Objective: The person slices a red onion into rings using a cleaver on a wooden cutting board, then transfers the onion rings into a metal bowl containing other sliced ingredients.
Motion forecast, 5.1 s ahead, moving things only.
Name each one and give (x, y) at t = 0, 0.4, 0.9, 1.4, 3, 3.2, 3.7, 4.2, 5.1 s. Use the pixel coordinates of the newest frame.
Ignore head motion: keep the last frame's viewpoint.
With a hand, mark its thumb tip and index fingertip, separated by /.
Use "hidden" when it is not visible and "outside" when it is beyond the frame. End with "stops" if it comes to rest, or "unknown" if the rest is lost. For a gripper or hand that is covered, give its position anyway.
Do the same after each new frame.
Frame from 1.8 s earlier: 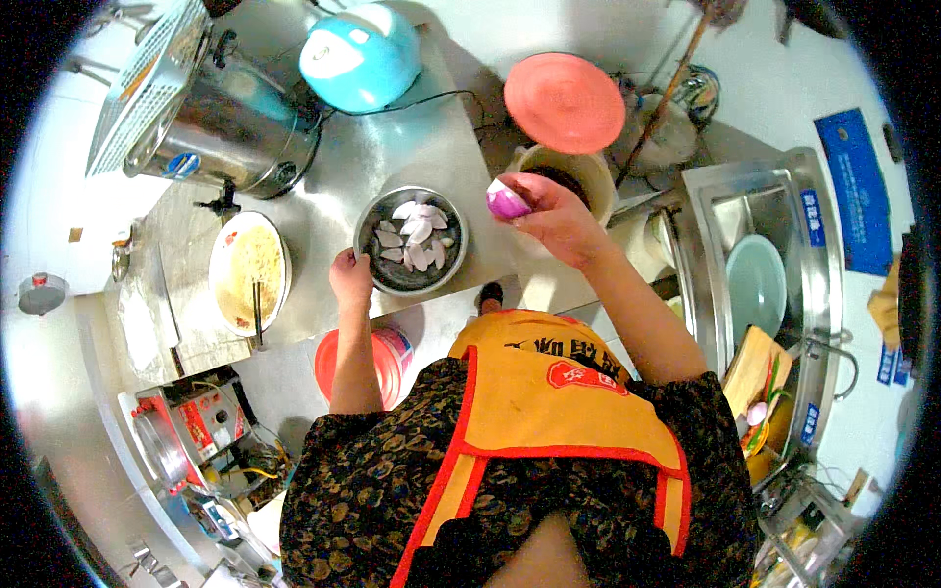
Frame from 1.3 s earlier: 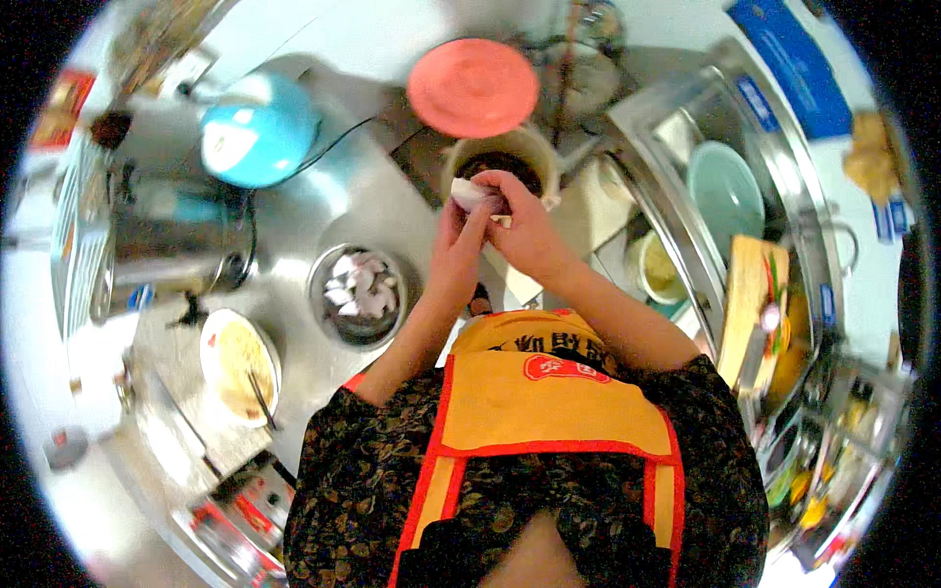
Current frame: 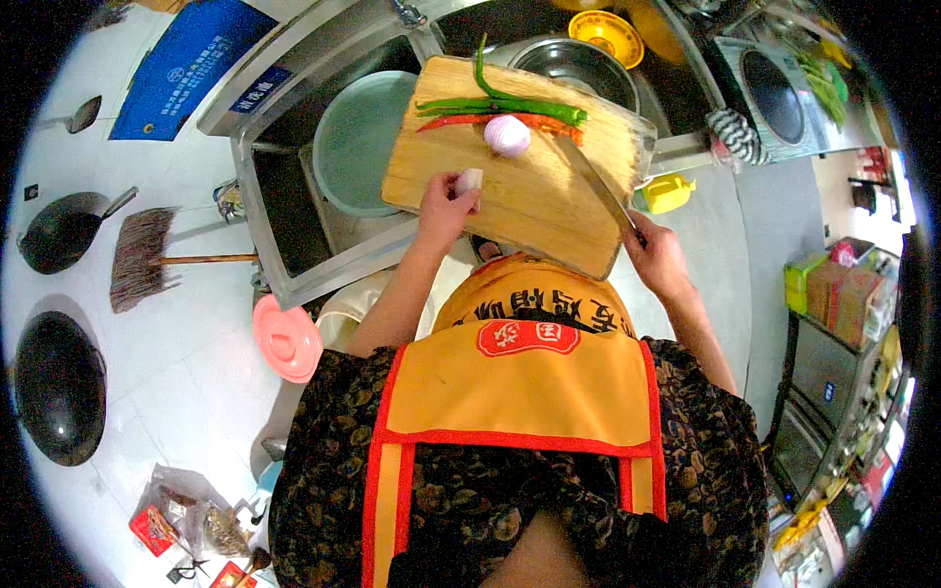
steel cleaver: (595, 182) (507, 189) (502, 188) (476, 169) (467, 188) (466, 189) (471, 204) (470, 201) (464, 185)
left hand: (472, 190)/(462, 178) (464, 186)/(453, 185) (469, 186)/(459, 186) (468, 182)/(458, 181) (467, 197)/(453, 200) (467, 198)/(452, 200) (462, 202)/(454, 203) (459, 198)/(452, 201) (467, 193)/(445, 184)
right hand: (622, 232)/(621, 206) (539, 218)/(531, 200) (533, 215)/(529, 201) (519, 198)/(523, 197) (516, 226)/(512, 214) (515, 226)/(512, 214) (515, 233)/(512, 221) (508, 237)/(506, 226) (508, 216)/(511, 214)

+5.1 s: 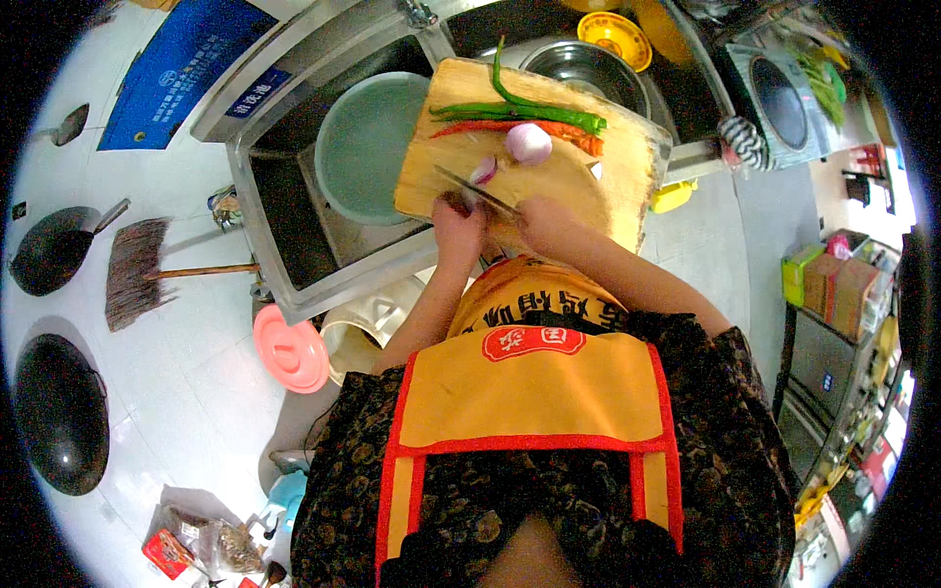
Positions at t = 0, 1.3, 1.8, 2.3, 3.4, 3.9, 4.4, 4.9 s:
red onion piece: (468, 197) (466, 175) (419, 299) (363, 480) (396, 501) stops
steel cleaver: (478, 193) (552, 208) (563, 209) (563, 209) hidden hidden hidden hidden
left hand: (480, 201)/(456, 191) (466, 159)/(476, 162) (406, 276)/(428, 280) (357, 487)/(361, 469) (394, 508)/(394, 503) (396, 512)/(391, 508) (396, 513)/(391, 505) (398, 507)/(391, 499)
right hand: (523, 224)/(526, 221) (600, 226)/(580, 200) (420, 274)/(404, 268) (353, 473)/(342, 473) (399, 497)/(391, 498) (396, 505)/(395, 503) stops

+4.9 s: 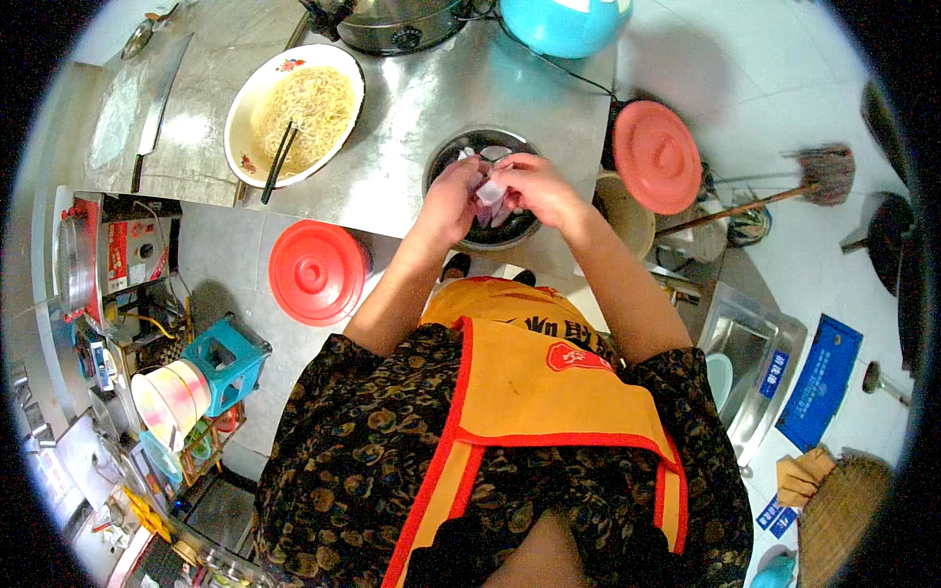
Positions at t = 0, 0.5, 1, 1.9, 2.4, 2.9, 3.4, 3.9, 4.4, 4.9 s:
red onion piece: (490, 190) (479, 173) (493, 175) (489, 169) (492, 167) (496, 175) (485, 174) stops
left hand: (479, 171)/(485, 154) (472, 179)/(474, 137) (493, 181)/(502, 167) (488, 169)/(494, 166) (479, 168)/(490, 166) (464, 213)/(461, 203) (481, 171)/(480, 164) (486, 175)/(480, 161) (493, 175)/(489, 164) (491, 177)/(490, 170)
right hand: (495, 172)/(494, 174) (487, 172)/(489, 170) (496, 169)/(495, 167) (491, 157)/(489, 158) (501, 170)/(492, 161) (518, 167)/(512, 162) (499, 181)/(495, 179) (494, 174)/(495, 170) (495, 178)/(500, 176) (487, 186)/(500, 179)

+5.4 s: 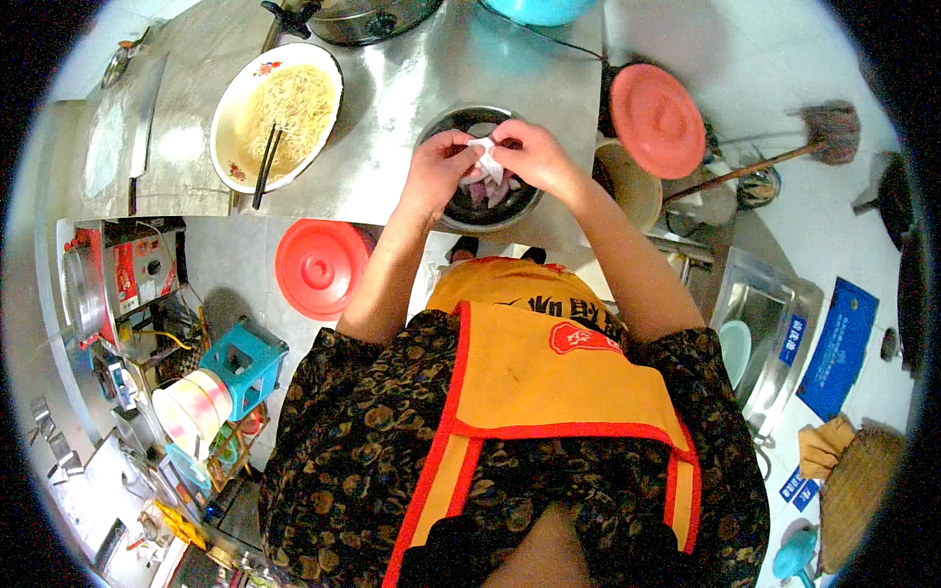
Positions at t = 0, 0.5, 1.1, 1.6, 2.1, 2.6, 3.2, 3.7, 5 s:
red onion piece: (484, 151) (488, 147) (486, 151) (480, 151) (482, 149) (483, 147) (479, 143) (478, 142) (505, 158)
left hand: (479, 151)/(481, 145) (489, 149)/(492, 143) (483, 147)/(483, 143) (481, 155)/(479, 143) (478, 150)/(483, 142) (476, 148)/(485, 137) (484, 149)/(478, 141) (478, 141)/(473, 139) (497, 157)/(508, 133)
right hand: (492, 151)/(493, 145) (495, 142)/(493, 145) (495, 146)/(489, 150) (489, 158)/(484, 153) (492, 147)/(487, 144) (496, 140)/(490, 139) (485, 138)/(481, 141) (487, 135)/(483, 137) (513, 174)/(508, 157)

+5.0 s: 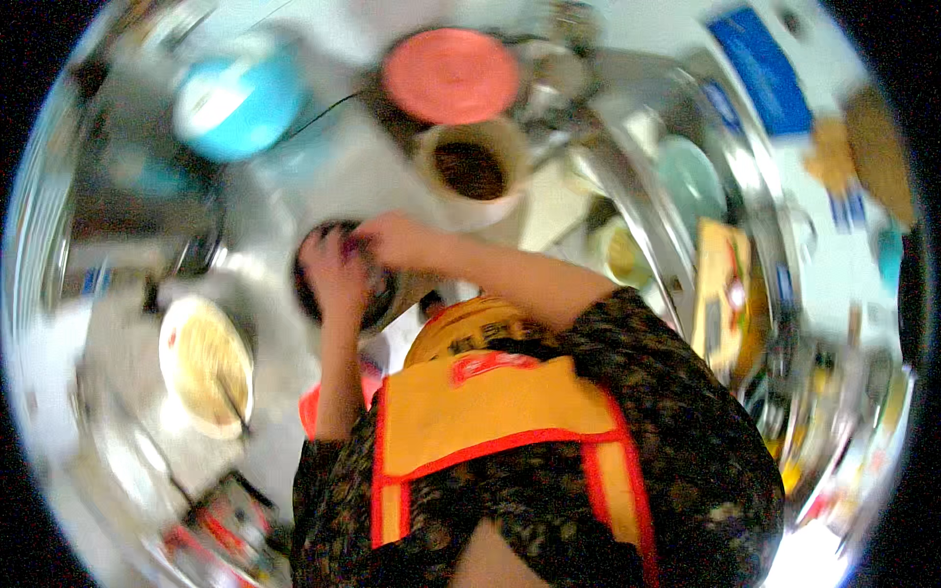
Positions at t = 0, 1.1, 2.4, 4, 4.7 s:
peeled red onion half: hidden (704, 269) (700, 250) stops
steel cleaver: hidden (676, 299) (687, 302) (676, 263) (683, 288)
left hand: (350, 252)/(338, 229) (679, 258)/(686, 242) (691, 258)/(706, 247) (692, 254)/(692, 243) (690, 257)/(702, 249)
right hand: (369, 253)/(357, 244) (698, 275)/(714, 274) (699, 329)/(696, 326) (692, 289)/(690, 292) (695, 313)/(687, 316)

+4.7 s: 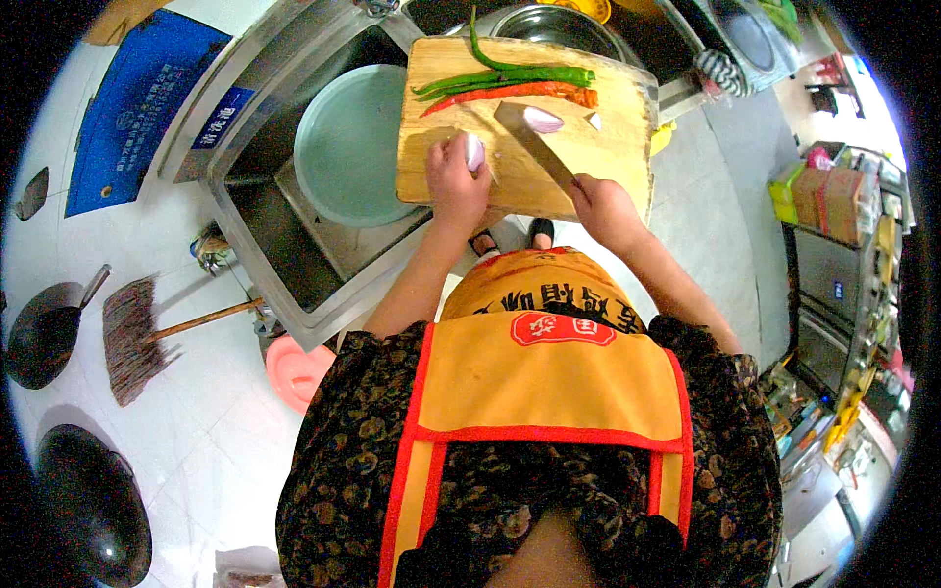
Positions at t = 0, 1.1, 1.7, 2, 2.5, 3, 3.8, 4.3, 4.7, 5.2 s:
peeled red onion half: (469, 151) (468, 162) (465, 168) (464, 170) (461, 166) (458, 170) (465, 173) stops
steel cleaver: (535, 146) (490, 162) (488, 148) (501, 148) (490, 159) (479, 147) (529, 129) (554, 130) (549, 139) (525, 133)
small onion scrap: hidden hidden hidden (497, 134) (497, 134) (497, 134) (497, 134) (496, 122) (472, 116) (320, 315)
left hand: (480, 163)/(465, 139) (474, 170)/(458, 159) (471, 175)/(453, 164) (466, 180)/(449, 173) (471, 170)/(449, 172) (462, 172)/(444, 171) (465, 169)/(447, 158) (512, 139)/(507, 125) (477, 130)/(476, 127) (321, 310)/(324, 308)
right hand: (572, 189)/(576, 192) (539, 194)/(547, 193) (532, 178)/(539, 178) (544, 184)/(550, 184) (533, 197)/(541, 199) (517, 181)/(528, 186) (573, 173)/(575, 171) (592, 178)/(594, 178) (589, 183)/(592, 184) (562, 168)/(565, 165)

